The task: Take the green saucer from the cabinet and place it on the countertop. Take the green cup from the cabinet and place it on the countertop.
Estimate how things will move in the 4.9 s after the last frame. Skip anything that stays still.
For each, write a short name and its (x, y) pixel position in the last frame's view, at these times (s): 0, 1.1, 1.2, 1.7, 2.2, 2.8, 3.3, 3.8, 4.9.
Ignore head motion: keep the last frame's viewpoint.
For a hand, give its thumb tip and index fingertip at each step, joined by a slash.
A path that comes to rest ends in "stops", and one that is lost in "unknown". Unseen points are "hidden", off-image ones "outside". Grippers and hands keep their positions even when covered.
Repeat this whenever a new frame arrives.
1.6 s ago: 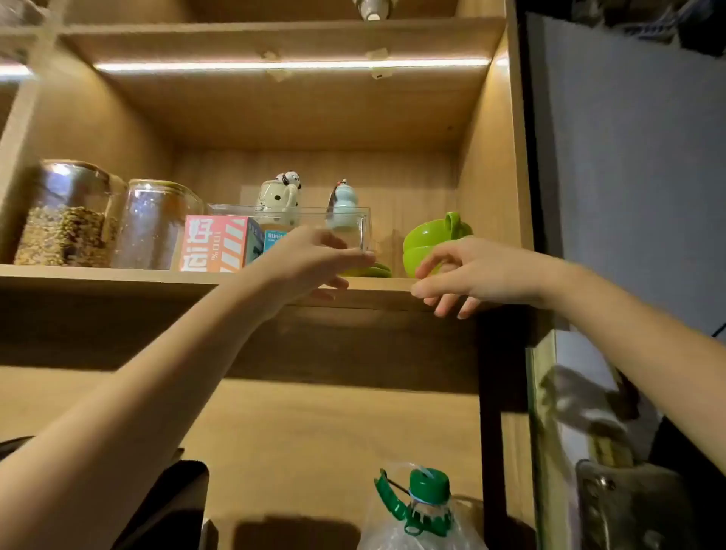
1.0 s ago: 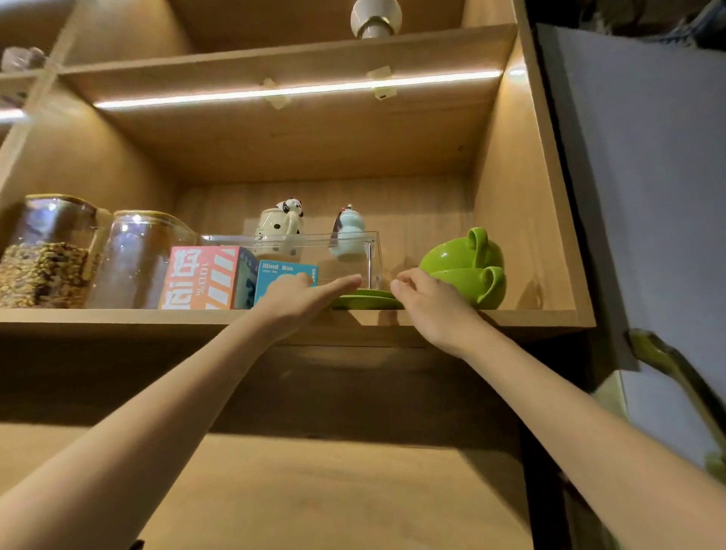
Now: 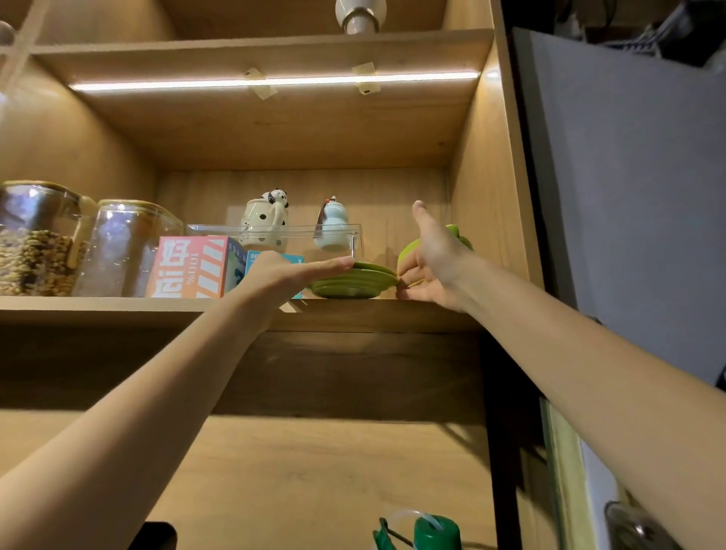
green saucer: (354, 272) outside outside hidden hidden hidden hidden hidden hidden
green saucer: (351, 286) outside outside hidden hidden hidden hidden hidden hidden
left hand: (351, 256)/(320, 270) outside unknown
right hand: (412, 203)/(402, 252) outside outside unknown

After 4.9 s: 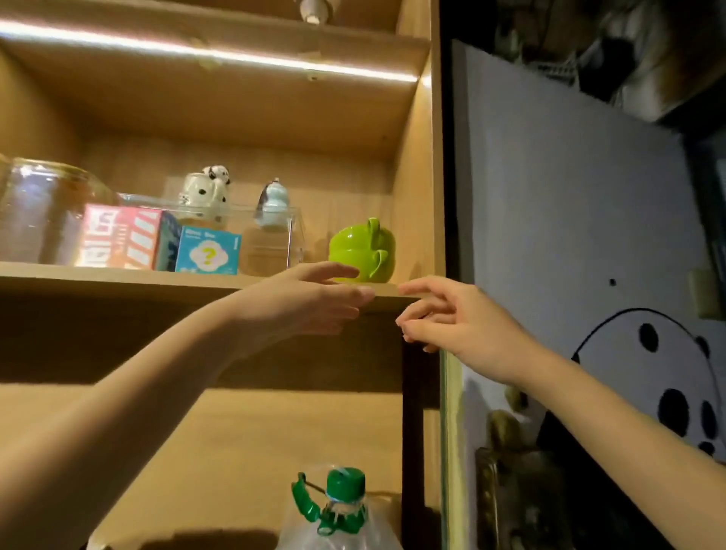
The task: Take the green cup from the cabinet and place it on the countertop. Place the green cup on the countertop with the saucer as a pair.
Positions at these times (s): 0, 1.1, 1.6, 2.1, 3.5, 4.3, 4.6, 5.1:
green cup: (361, 239) (362, 237) (363, 222) (359, 354) outside outside stops
green cup: (363, 265) (362, 263) (365, 258) (357, 398) outside outside stops
left hand: (372, 301)/(374, 278) (363, 254)/(357, 260) (365, 243)/(354, 248) (368, 404)/(341, 353) unknown
right hand: (398, 322)/(387, 288) (388, 232)/(383, 238) (406, 220)/(395, 232) (434, 358)/(411, 371) outside outside outside outside

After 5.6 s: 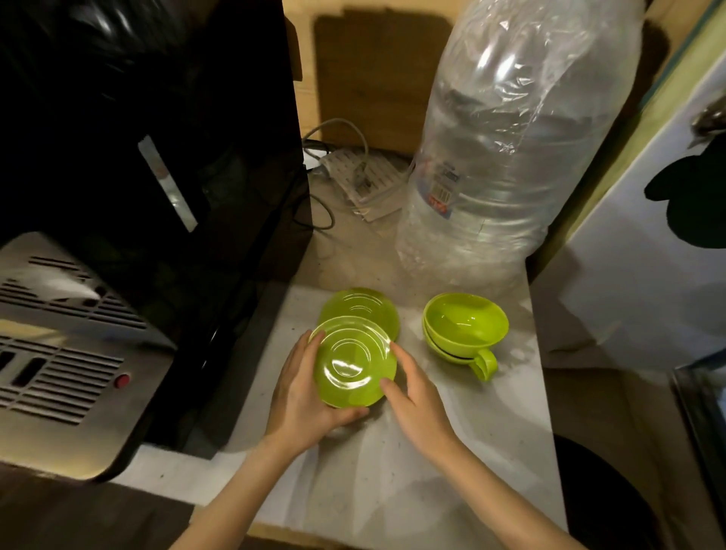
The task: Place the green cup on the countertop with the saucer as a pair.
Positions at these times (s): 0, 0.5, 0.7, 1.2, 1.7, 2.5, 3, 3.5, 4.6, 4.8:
green saucer: (354, 361) (345, 409) (344, 404) (343, 414) stops
green cup: (466, 321) (466, 321) (466, 321) (466, 321) (465, 322) (397, 281) (358, 306) stops
green cup: (457, 352) (457, 352) (457, 352) (457, 352) (457, 352) (457, 352) (457, 352) (457, 352) (461, 328) (460, 318)
left hand: (372, 412)/(324, 329) (357, 468)/(318, 382) (354, 464)/(316, 375) (391, 384)/(372, 340) (438, 323)/(432, 322) (369, 297)/(353, 277) (336, 323)/(319, 304) (338, 323)/(321, 306) (427, 331)/(437, 315) (423, 323)/(435, 311)
right hand: (381, 376)/(388, 339) (379, 425)/(380, 390) (379, 420)/(380, 385) (428, 373)/(417, 356) (500, 327)/(503, 342) (431, 297)/(434, 299) (389, 314)/(390, 323) (388, 312)/(389, 320) (489, 343)/(485, 339) (488, 332)/(487, 322)

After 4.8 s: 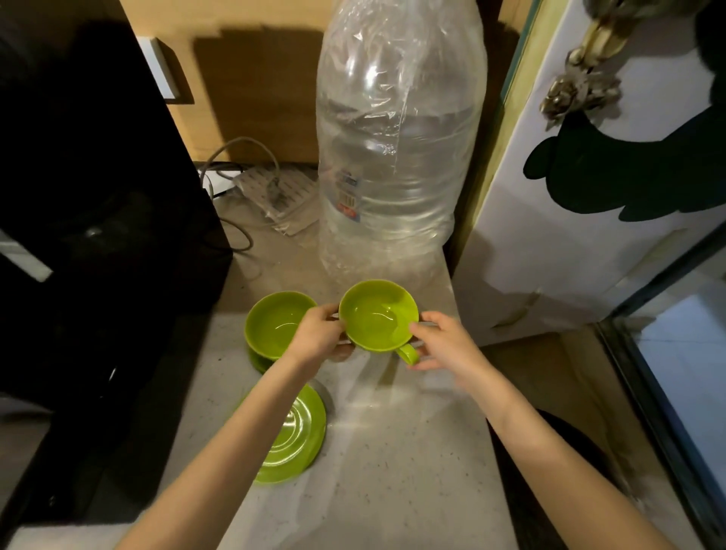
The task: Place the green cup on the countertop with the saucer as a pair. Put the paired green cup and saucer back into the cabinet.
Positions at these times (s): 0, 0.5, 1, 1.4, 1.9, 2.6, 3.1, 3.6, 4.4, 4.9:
green saucer: (289, 433) (289, 433) (289, 433) (289, 433) (288, 446) (299, 439) (328, 231) hidden hidden hidden
green cup: (379, 315) (275, 366) (263, 425) (268, 422) (272, 417) (283, 409) (310, 150) hidden hidden hidden
left hand: (346, 327)/(357, 313) (242, 389)/(249, 361) (230, 449)/(232, 423) (235, 445)/(234, 420) (231, 445)/(233, 437) (251, 453)/(252, 425) (230, 244)/(261, 185) unknown
right hand: (407, 324)/(407, 315) (322, 363)/(319, 354) (302, 416)/(308, 399) (307, 414)/(309, 399) (323, 402)/(317, 404) (334, 414)/(336, 405) (405, 201)/(399, 201) unknown

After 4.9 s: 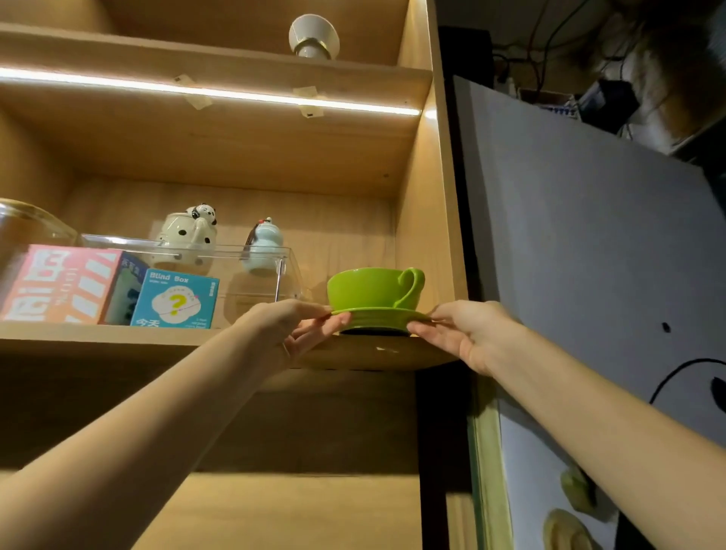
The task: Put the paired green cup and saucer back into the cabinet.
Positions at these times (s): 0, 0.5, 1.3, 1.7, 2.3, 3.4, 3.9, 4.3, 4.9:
green saucer: (382, 318) (374, 327) (362, 329) stops
green cup: hidden hidden hidden hidden hidden hidden hidden outside (244, 251)
green cup: (378, 290) (369, 302) stops

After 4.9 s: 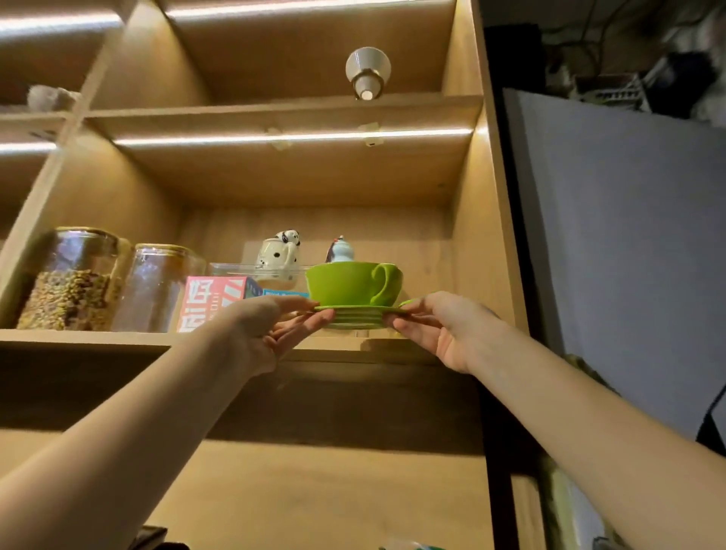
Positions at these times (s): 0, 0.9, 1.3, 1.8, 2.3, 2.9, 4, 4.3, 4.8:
green saucer: (358, 314) (342, 328) (344, 331) (344, 332) (330, 331) (346, 332) stops
green cup: (354, 285) (343, 307) (343, 309) (340, 312) (339, 311) (345, 313) stops
left hand: (322, 307)/(327, 312) (326, 324)/(312, 319) (338, 349)/(326, 313) (346, 371)/(331, 315) (325, 349)/(304, 304) (341, 368)/(334, 313) (426, 359)/(407, 300) (430, 349)/(416, 317) (439, 367)/(440, 319)
right hand: (403, 317)/(398, 309) (381, 324)/(369, 331) (378, 352)/(368, 312) (355, 364)/(363, 314) (338, 365)/(337, 312) (356, 361)/(364, 315) (431, 357)/(421, 311) (452, 352)/(435, 310) (467, 354)/(461, 311)

